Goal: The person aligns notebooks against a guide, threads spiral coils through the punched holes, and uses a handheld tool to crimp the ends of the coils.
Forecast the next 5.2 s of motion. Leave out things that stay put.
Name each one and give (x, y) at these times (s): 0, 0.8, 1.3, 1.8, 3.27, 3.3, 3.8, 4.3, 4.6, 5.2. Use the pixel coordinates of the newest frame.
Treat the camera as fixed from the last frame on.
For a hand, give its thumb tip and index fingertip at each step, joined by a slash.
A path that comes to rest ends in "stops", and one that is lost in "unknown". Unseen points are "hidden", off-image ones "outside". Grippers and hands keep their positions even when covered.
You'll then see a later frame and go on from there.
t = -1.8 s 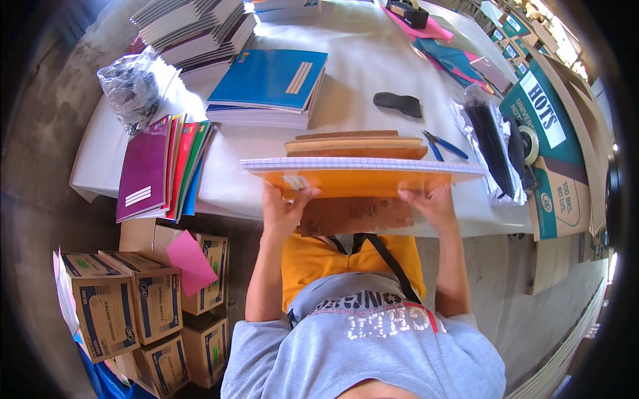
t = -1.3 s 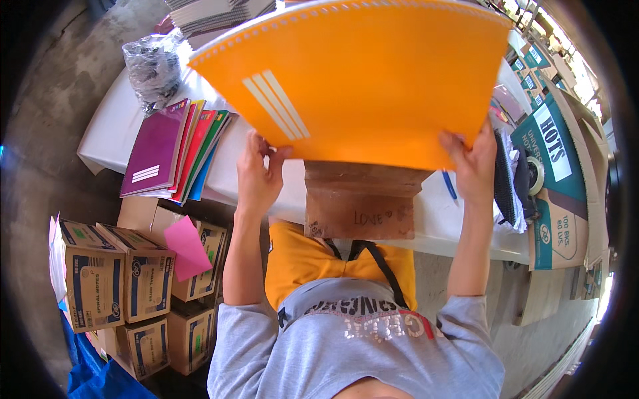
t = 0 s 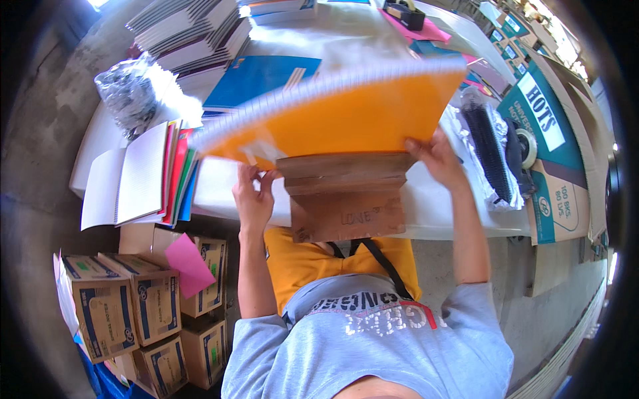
orange notebook: (334, 118) (328, 141) (330, 149) (328, 157) (338, 159) (337, 159) (333, 151) stops
black spiral coil: hidden hidden (484, 113) (492, 160) (474, 182) (474, 184) (456, 169) (467, 178) (474, 204) (476, 186)
black rubber pad: (393, 108) (393, 108) (393, 108) (393, 108) (393, 108) (393, 108) (393, 108) (393, 108) (394, 98) (469, 157)
left hand: (270, 171)/(260, 164) (419, 175)/(392, 119) (435, 173)/(408, 149) (426, 179)/(405, 154) (417, 172)/(391, 137) (411, 172)/(382, 136) (415, 172)/(374, 146) (416, 191)/(369, 172) (427, 192)/(386, 165) (430, 170)/(388, 160)
right hand: (403, 142)/(408, 107) (473, 134)/(478, 124) (489, 114)/(483, 106) (487, 153)/(470, 128) (452, 189)/(441, 149) (453, 193)/(446, 148) (461, 174)/(443, 160) (423, 132)/(395, 127) (408, 110)/(400, 92) (444, 155)/(444, 156)

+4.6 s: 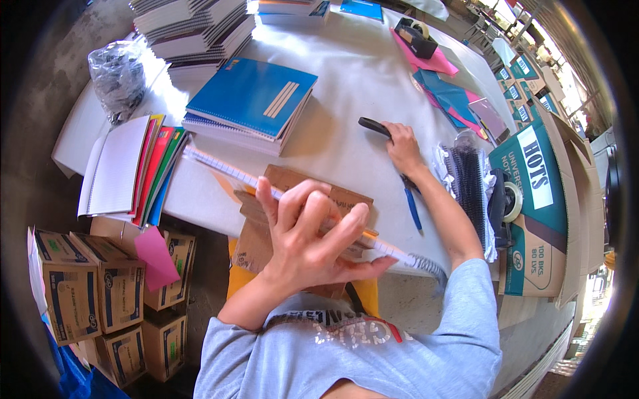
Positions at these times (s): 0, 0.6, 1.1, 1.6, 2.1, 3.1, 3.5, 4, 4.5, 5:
orange notebook: (295, 207) (296, 210) (274, 203) (246, 206) (282, 217) (265, 218) (269, 215) (275, 213) (280, 204) (160, 118)
black spiral coil: (437, 274) (443, 258) (435, 258) (396, 308) (399, 252) (343, 237) (319, 209) (300, 206) (289, 182) (195, 76)
black rubber pad: (377, 127) (442, 225) (393, 190) (474, 189) (413, 204) (373, 142) (304, 110) (264, 173) (325, 99) (378, 125)
left hand: (391, 253)/(352, 222) (398, 233)/(355, 218) (394, 242)/(349, 215) (406, 241)/(368, 161) (331, 199)/(277, 157) (304, 185)/(246, 168) (285, 184)/(210, 143) (273, 187)/(197, 145) (226, 155)/(217, 146) (96, 227)/(82, 222)
right hand: (389, 140)/(384, 121) (416, 218)/(416, 217) (394, 182)/(392, 177) (400, 191)/(407, 180) (373, 193)/(366, 188) (325, 147)/(313, 134) (294, 129)/(282, 119) (236, 162)/(219, 162) (343, 102)/(339, 92) (406, 204)/(424, 183)

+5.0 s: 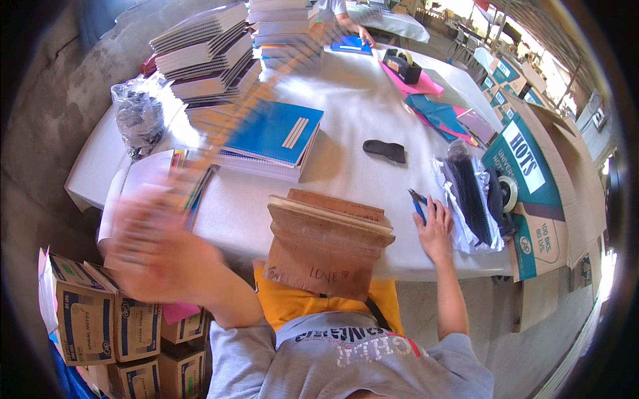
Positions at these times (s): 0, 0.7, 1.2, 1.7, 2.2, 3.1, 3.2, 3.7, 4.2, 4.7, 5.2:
orange notebook: (235, 125) (327, 205) (330, 201) (248, 180) (166, 190) (107, 150) (122, 180) (151, 196) stops
light blue notebook: (275, 132) (275, 132) (275, 132) (275, 132) (275, 132) (275, 132) (275, 132) (275, 132) (274, 132) (305, 117) (303, 53)
black spiral coil: (255, 100) (376, 207) (377, 207) (263, 146) (113, 155) (70, 151) (90, 177) (124, 196) stops
blue-handled pliers: (418, 202) (400, 278) (374, 301) (432, 231) hidden hidden hidden hidden hidden hidden hidden
purple notebook: (148, 178) (148, 178) (148, 178) (148, 178) (148, 178) (141, 203) (121, 197) (121, 197) (121, 197) (121, 197) hidden
left hand: (171, 198)/(151, 196) (341, 260)/(366, 238) (350, 261)/(371, 245) (204, 228)/(179, 209) (137, 225)/(138, 204) (129, 224)/(123, 212) (100, 227)/(100, 229) (116, 215)/(98, 219) (263, 151)/(235, 162) (267, 136)/(234, 140) (243, 119)/(228, 121)
right hand: (418, 217)/(432, 197) (382, 299)/(389, 265) (383, 309)/(367, 282) (422, 226)/(437, 206) (346, 146)/(340, 114) (135, 101)/(138, 99) (138, 145)/(146, 137) (270, 113)/(269, 89) (292, 116)/(306, 107) (327, 100)/(335, 95) (358, 63)/(368, 62)

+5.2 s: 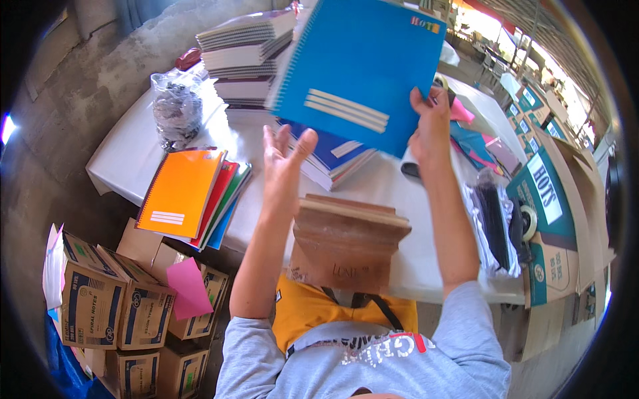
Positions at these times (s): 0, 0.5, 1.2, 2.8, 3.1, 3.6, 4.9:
light blue notebook: (359, 70) (342, 244) (327, 127) (351, 197) stops
black spiral coil: hidden hidden hidden (449, 197) (443, 198) (451, 209) (457, 228)
left hand: (299, 129)/(276, 127) (298, 254)/(288, 234) (272, 188)/(260, 174) (424, 218)/(403, 204) (427, 216)/(404, 205) (421, 222)/(411, 207) (415, 216)/(403, 198)
right hand: (410, 87)/(418, 87) (388, 264)/(408, 239) (398, 154)/(408, 139) (451, 203)/(444, 186) (442, 205)/(438, 191) (443, 216)/(437, 206) (435, 239)/(441, 202)

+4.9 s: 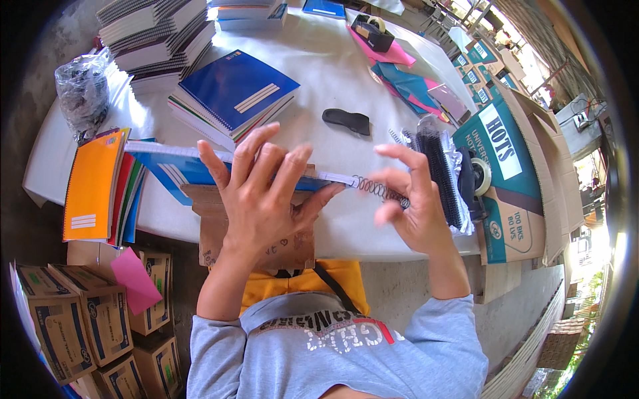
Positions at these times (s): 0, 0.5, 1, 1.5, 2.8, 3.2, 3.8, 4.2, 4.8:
light blue notebook: (232, 172) (235, 170) (227, 172) (219, 182) (216, 178) (207, 181) (233, 169) (237, 169) (260, 182)
black spiral coil: (389, 195) (381, 187) (387, 217) (378, 231) (375, 229) (364, 223) (358, 180) (352, 186) (346, 183)
black rubber pad: (346, 121) (346, 121) (346, 121) (367, 113) (403, 220) (394, 166) (291, 122) (253, 129) (243, 162)
left hand: (331, 180)/(312, 158) (339, 183)/(307, 174) (337, 195)/(295, 181) (333, 203)/(282, 192) (331, 209)/(277, 142) (331, 211)/(268, 133) (280, 175)/(219, 144) (273, 178)/(220, 146) (242, 168)/(189, 149)
right hand: (361, 208)/(365, 161) (374, 184)/(352, 170) (375, 146)/(353, 134) (365, 127)/(354, 121) (344, 172)/(336, 167) (324, 161)/(312, 153) (302, 134)/(289, 128) (284, 127)/(275, 126) (254, 133)/(242, 122)

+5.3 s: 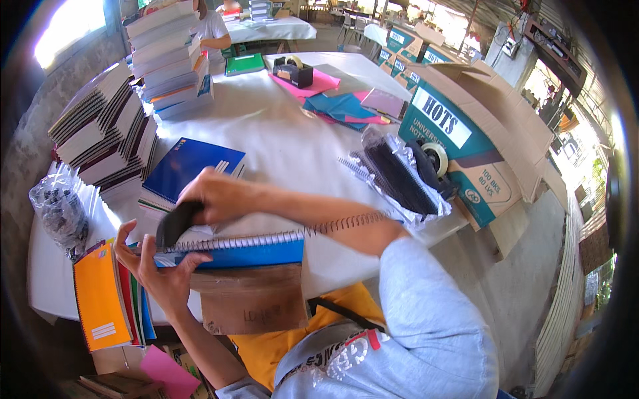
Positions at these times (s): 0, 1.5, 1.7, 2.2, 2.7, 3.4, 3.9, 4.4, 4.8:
light blue notebook: (235, 252) (227, 255) (220, 241) (203, 278) (207, 267) (197, 273) (68, 274) (92, 290) (92, 290)
black spiral coil: (285, 236) (232, 242) (222, 216) (257, 256) (261, 246) (243, 259) (68, 320) (94, 325) (94, 325)
black rubber pad: (178, 223) (197, 193) (261, 160) (266, 185) stops
blue-handled pliers: (367, 239) (367, 239) (367, 239) (371, 233) (317, 306) (313, 306) (323, 198) (314, 216) (314, 216)
left hand: (212, 258)/(163, 251) (149, 251)/(137, 246) (110, 242)/(117, 245) (250, 306)/(252, 296) (263, 313)/(267, 290) (241, 312)/(230, 310) (98, 325)/(97, 335) (125, 315)/(113, 336) (188, 225)/(168, 215)
right hand: (194, 228)/(184, 225) (213, 188)/(202, 182) (294, 182)/(284, 156) (371, 242)/(376, 216) (317, 319)/(310, 299) (330, 295)/(310, 284) (327, 193)/(324, 183) (281, 162)/(279, 143) (221, 146)/(231, 146)

